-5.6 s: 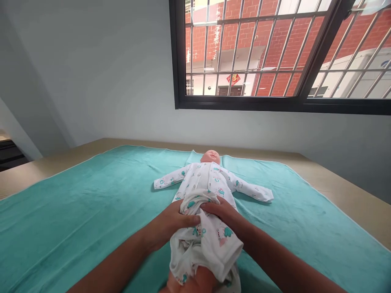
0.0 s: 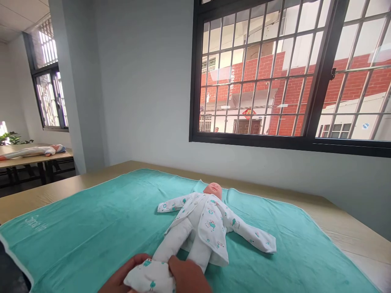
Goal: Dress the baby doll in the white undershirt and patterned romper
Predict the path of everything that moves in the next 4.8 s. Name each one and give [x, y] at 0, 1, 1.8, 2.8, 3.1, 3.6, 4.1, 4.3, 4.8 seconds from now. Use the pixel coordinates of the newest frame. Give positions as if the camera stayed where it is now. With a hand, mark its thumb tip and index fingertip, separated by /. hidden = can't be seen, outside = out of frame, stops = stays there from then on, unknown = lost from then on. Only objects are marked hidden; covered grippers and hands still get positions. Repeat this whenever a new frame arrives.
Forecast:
white patterned baby pants: [152, 278] [173, 270] [173, 270] [181, 256] [184, 254] [182, 257] [193, 261] [195, 260] [189, 262]
white long-sleeved baby shirt: [205, 216] [203, 212] [200, 220] [194, 208] stops
left hand: [149, 280]/[150, 261] [173, 197]/[174, 204] [170, 202]/[173, 201] [187, 248]/[174, 252] [176, 256]/[176, 256] [176, 222]/[163, 229] [180, 262]/[186, 259] [174, 270]/[185, 262] [174, 257]/[183, 247]
right hand: outside/[167, 273] [207, 229]/[203, 228] [262, 271]/[266, 270] [188, 244]/[200, 247] [186, 237]/[201, 246] [197, 256]/[203, 262] [200, 234]/[208, 246] [200, 232]/[208, 245] [198, 238]/[207, 250]

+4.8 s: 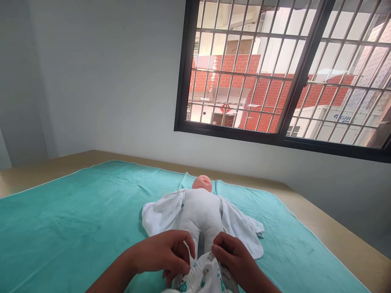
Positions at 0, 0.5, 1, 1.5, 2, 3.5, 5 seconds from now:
white patterned baby pants: [202, 277] [195, 286] [194, 287] [193, 285] [193, 270] [194, 252] [196, 250]
left hand: [185, 278]/[192, 261] [184, 263]/[184, 263] [173, 252]/[173, 248] [177, 232]/[176, 229] [184, 215]/[181, 218] [195, 202]/[193, 200] [187, 200]/[183, 205]
right hand: [210, 246]/[219, 256] [212, 249]/[220, 260] [223, 272]/[225, 266] [222, 254]/[224, 250] [221, 231]/[220, 230] [213, 203]/[214, 207] [217, 208]/[214, 207]

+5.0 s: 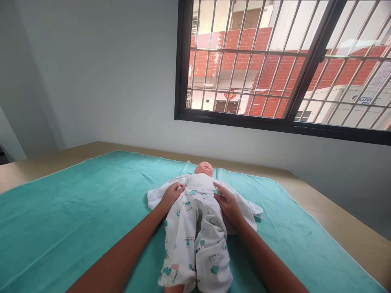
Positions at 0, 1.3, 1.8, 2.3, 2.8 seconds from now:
white patterned baby pants: [195, 230] [200, 217] [200, 218] [201, 222] [200, 227]
right hand: [216, 194]/[213, 192] [220, 204]/[221, 206] unknown

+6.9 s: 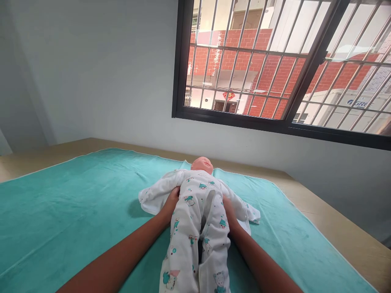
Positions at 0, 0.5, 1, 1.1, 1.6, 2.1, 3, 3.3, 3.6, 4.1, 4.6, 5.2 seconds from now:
white patterned baby pants: [198, 228] [199, 229] [200, 228] [199, 228] [201, 222] [200, 223] [207, 231] [209, 236] [201, 237] [205, 243] [201, 239] [202, 239]
left hand: [190, 194]/[190, 189] [187, 196]/[186, 190] [188, 197]/[191, 195] [188, 197]/[191, 194] [187, 192]/[188, 191] [182, 193]/[181, 190] outside [171, 290]/outside outside/[168, 287] outside outside outside
right hand: [213, 199]/[215, 205] [210, 198]/[212, 201] [215, 206]/[210, 204] [215, 205]/[212, 205] [215, 201]/[217, 208] [219, 199]/[216, 200] [227, 281]/[231, 291] [226, 289]/outside outside outside outside outside

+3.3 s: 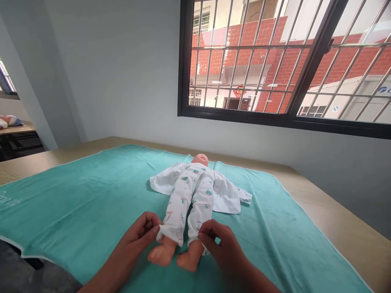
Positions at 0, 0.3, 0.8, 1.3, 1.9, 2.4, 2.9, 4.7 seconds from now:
left hand: [160, 221]/[159, 229] [153, 243]/[161, 228] [155, 254]/[169, 247] [167, 255]/[175, 250] [169, 262]/[168, 264] [182, 248]/[186, 244] [188, 248]/[193, 248] [176, 178]/[175, 184]
right hand: [200, 234]/[201, 238] [192, 248]/[195, 251] [180, 266]/[175, 256] [180, 266]/[191, 254] [198, 249]/[198, 253] [196, 249]/[195, 251] [196, 251]/[199, 260] [187, 165]/[192, 165]

